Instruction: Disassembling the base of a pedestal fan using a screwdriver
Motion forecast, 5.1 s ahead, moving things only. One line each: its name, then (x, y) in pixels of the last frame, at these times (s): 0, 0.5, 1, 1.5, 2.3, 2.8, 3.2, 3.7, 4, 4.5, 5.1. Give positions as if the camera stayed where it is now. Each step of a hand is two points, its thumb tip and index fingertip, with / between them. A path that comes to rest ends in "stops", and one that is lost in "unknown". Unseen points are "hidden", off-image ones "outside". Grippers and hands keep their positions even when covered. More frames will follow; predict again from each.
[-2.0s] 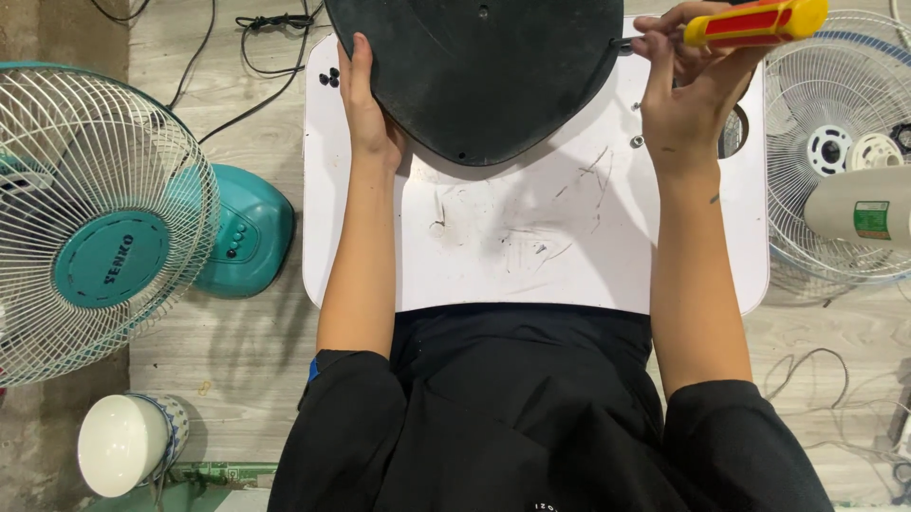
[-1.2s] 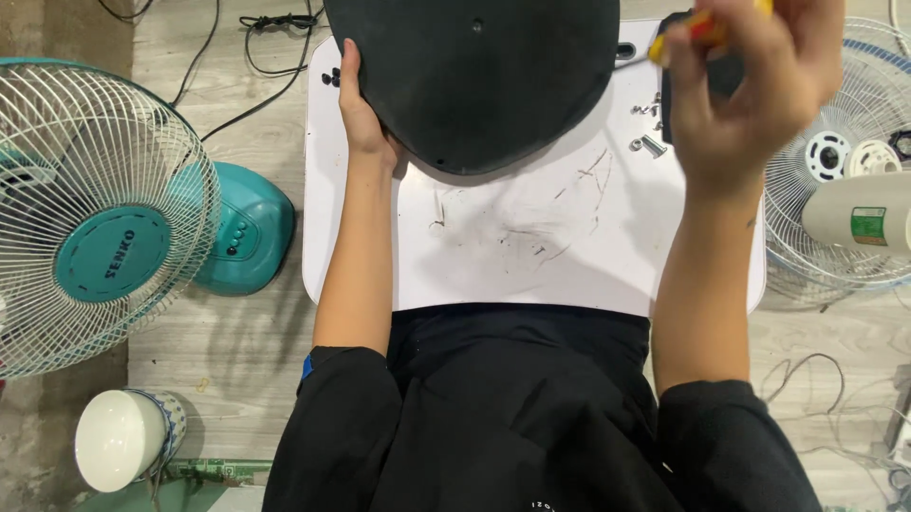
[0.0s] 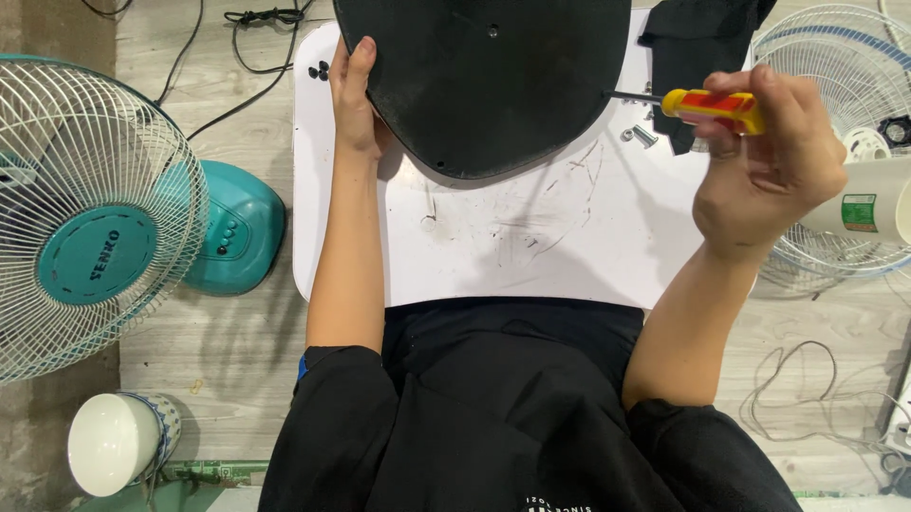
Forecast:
yellow and red screwdriver: (697, 107) (707, 112) (717, 106) (713, 105) (721, 104) (720, 114) (725, 103) (728, 105) (725, 117) (735, 110) (737, 112)
right hand: (708, 100)/(759, 69) (718, 106)/(763, 81) (748, 100)/(815, 66) (733, 93)/(778, 74) (744, 89)/(790, 74) (729, 106)/(806, 74) (757, 105)/(813, 67) (765, 112)/(837, 70) (754, 107)/(811, 88) (746, 97)/(834, 77) (774, 105)/(844, 84)

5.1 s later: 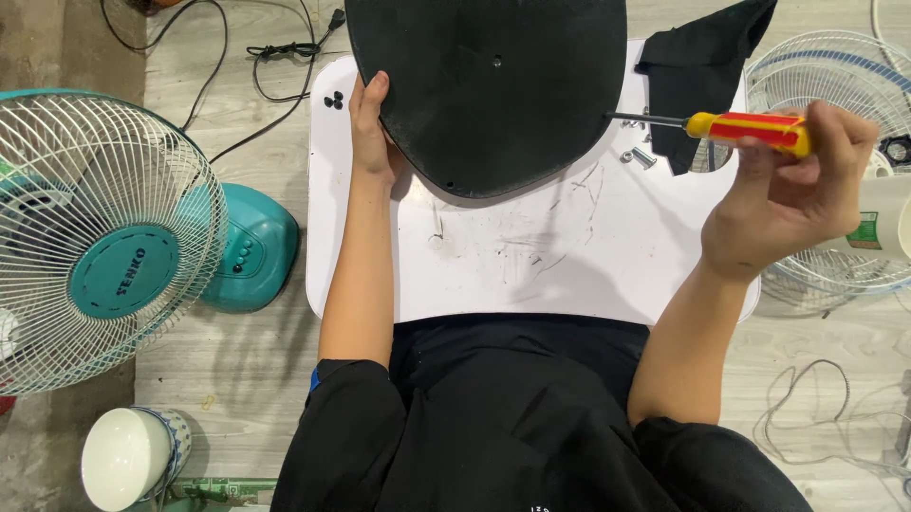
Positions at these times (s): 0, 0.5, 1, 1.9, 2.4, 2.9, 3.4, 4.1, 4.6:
yellow and red screwdriver: (722, 128) (724, 124) (730, 116) (758, 117) (740, 120) (763, 79) (732, 78) (723, 85) (748, 112)
right hand: (757, 121)/(818, 101) (764, 117)/(823, 98) (770, 119)/(848, 85) (759, 117)/(904, 100) (652, 105)/(708, 71) (668, 99)/(672, 80) (644, 101)/(669, 73) (631, 100)/(660, 85) (635, 101)/(653, 105)

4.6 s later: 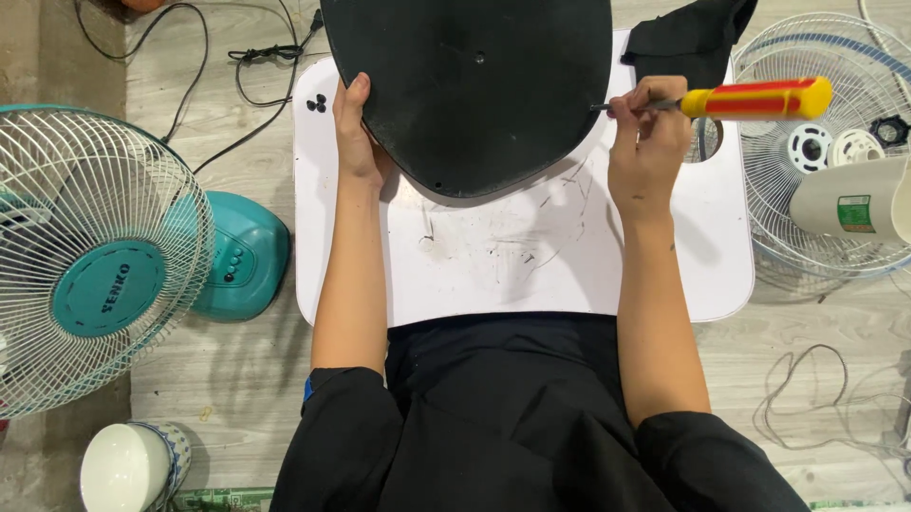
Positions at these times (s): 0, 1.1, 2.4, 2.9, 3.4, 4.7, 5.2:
yellow and red screwdriver: (726, 102) (657, 88) (526, 170) (509, 225) (487, 252) (773, 19) outside
small silver screw: (595, 107) hidden hidden hidden hidden (668, 98) (668, 98)
right hand: (615, 95)/(632, 98) (572, 165)/(584, 148) (539, 220)/(553, 229) (532, 260)/(543, 260) (514, 288)/(521, 284) (770, 15)/(738, 55) outside

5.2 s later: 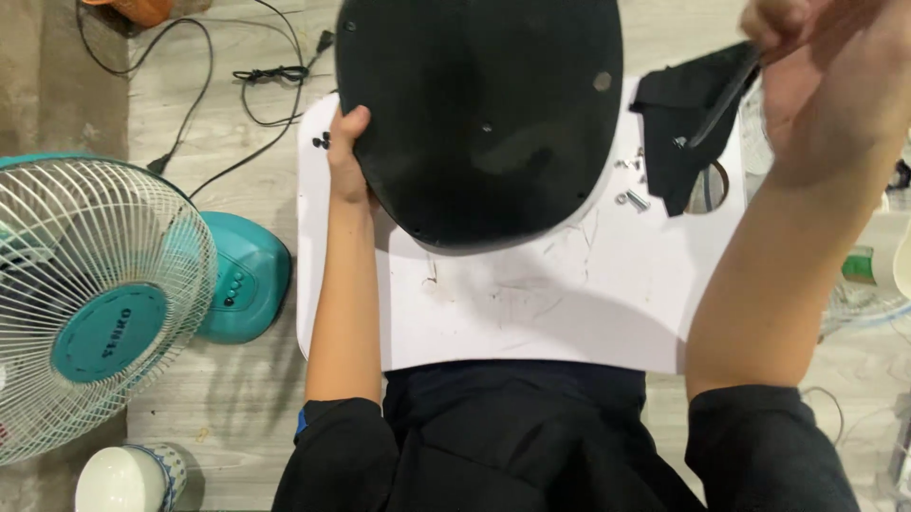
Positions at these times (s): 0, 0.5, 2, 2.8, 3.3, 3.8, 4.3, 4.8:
black fan base: (480, 117) (472, 106) (370, 38) (387, 46) (363, 43) (331, 34) (308, 12) (358, 5)
yellow and red screwdriver: (754, 60) outside (760, 52) hidden hidden hidden outside (516, 64)
left hand: (362, 117)/(375, 82) (386, 136)/(352, 55) (286, 124)/(307, 94) (295, 128)/(302, 102) (287, 127)/(295, 102) (275, 122)/(286, 98) (261, 125)/(275, 100) (307, 127)/(310, 106)
right hand: outside outside outside/(832, 7) outside (453, 4)/(463, 5) outside outside (486, 26)/(494, 31)

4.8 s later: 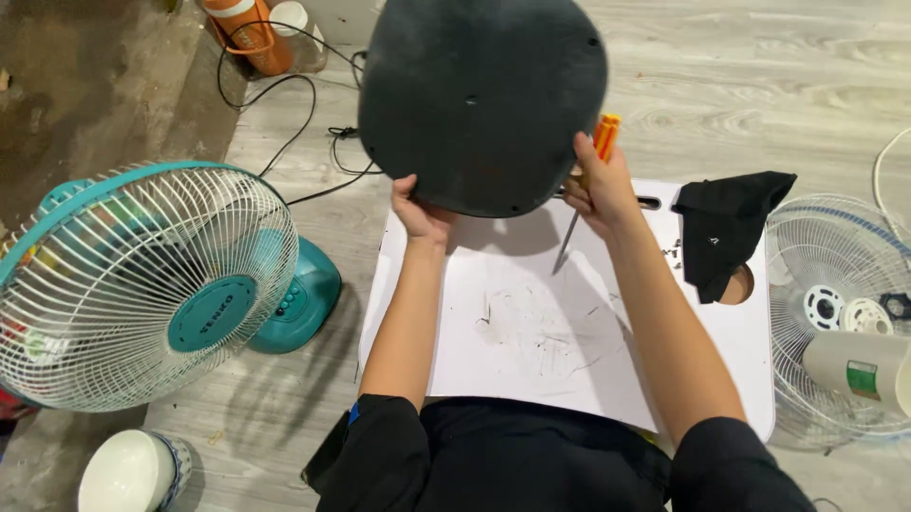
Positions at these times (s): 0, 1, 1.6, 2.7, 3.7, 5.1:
black fan base: (481, 97) (588, 149) (604, 149) (594, 183) (588, 191) (586, 196)
yellow and red screwdriver: (596, 164) (714, 208) (676, 281) (637, 318) (606, 314) (594, 306)
left hand: (410, 176)/(415, 160) (505, 189)/(496, 154) (528, 207)/(519, 171) (539, 211)/(525, 173) stops
right hand: (580, 132)/(583, 135) (729, 170)/(711, 154) (701, 269)/(680, 256) (618, 328)/(651, 314) (596, 330)/(637, 337) (616, 337)/(606, 359)

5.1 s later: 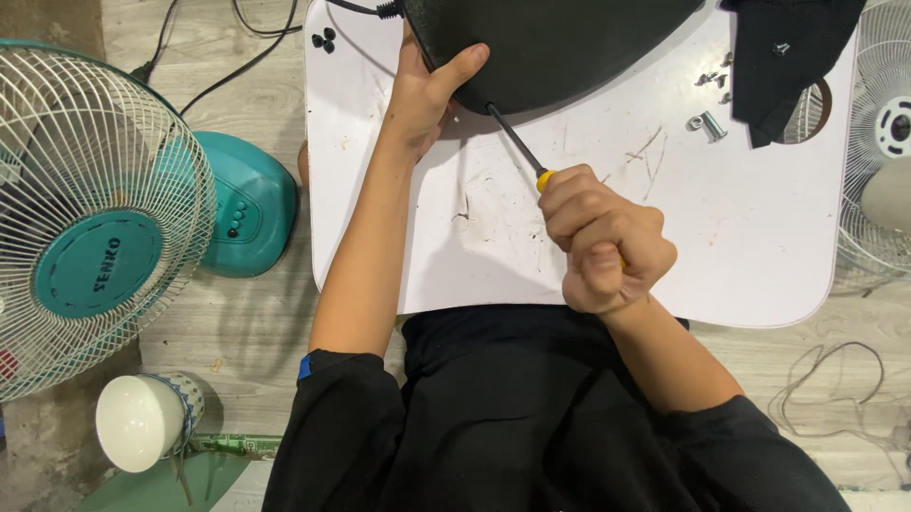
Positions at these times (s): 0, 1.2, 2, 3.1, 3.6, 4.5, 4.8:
yellow and red screwdriver: (557, 192) (585, 179) (570, 182) (576, 175) (573, 180) (566, 183) (562, 179)
right hand: (588, 235)/(580, 262) (551, 219)/(602, 165) (550, 223)/(598, 191) (558, 219)/(592, 177) (560, 210)/(582, 214) (551, 225)/(564, 230) (572, 206)/(585, 200)

